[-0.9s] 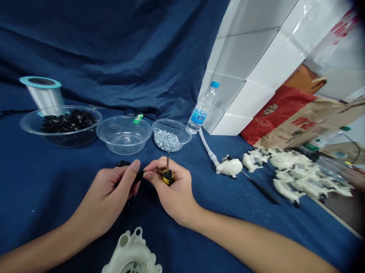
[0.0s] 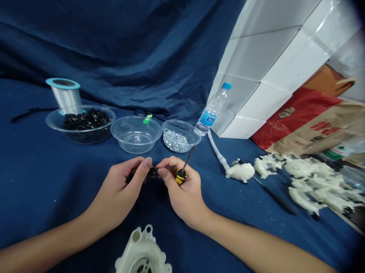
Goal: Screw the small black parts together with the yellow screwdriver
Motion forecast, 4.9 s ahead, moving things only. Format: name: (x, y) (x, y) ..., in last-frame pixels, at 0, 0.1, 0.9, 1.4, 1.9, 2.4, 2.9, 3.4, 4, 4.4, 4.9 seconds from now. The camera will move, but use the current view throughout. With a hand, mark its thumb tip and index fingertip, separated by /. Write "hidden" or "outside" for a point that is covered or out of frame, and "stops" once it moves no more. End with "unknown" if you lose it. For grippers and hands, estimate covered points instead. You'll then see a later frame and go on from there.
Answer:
yellow and black screwdriver: (182, 173) (182, 173) (183, 170) (186, 167) (181, 164) (178, 166) (177, 165) (181, 161) (181, 165) (183, 163) (180, 165)
small black plastic part: (153, 172) (153, 172) (153, 167) (149, 158) (148, 160) (153, 166) (154, 166) (157, 165) (158, 169) (159, 166) (156, 171)
left hand: (154, 161)/(149, 178) (154, 162)/(152, 178) (155, 161)/(156, 175) (152, 158)/(155, 154) (149, 154)/(153, 158) (152, 159)/(156, 161) (153, 161)/(156, 160) (160, 167)/(159, 161) (161, 178)/(158, 173) (161, 173)/(162, 164) (160, 177)/(157, 169)
right hand: (159, 167)/(158, 171) (159, 167)/(158, 170) (163, 162)/(163, 164) (166, 159)/(164, 160) (162, 160)/(165, 163) (158, 164)/(161, 168) (157, 165)/(160, 171) (161, 161)/(163, 167) (158, 167)/(162, 175) (161, 162)/(162, 166) (156, 168)/(159, 174)

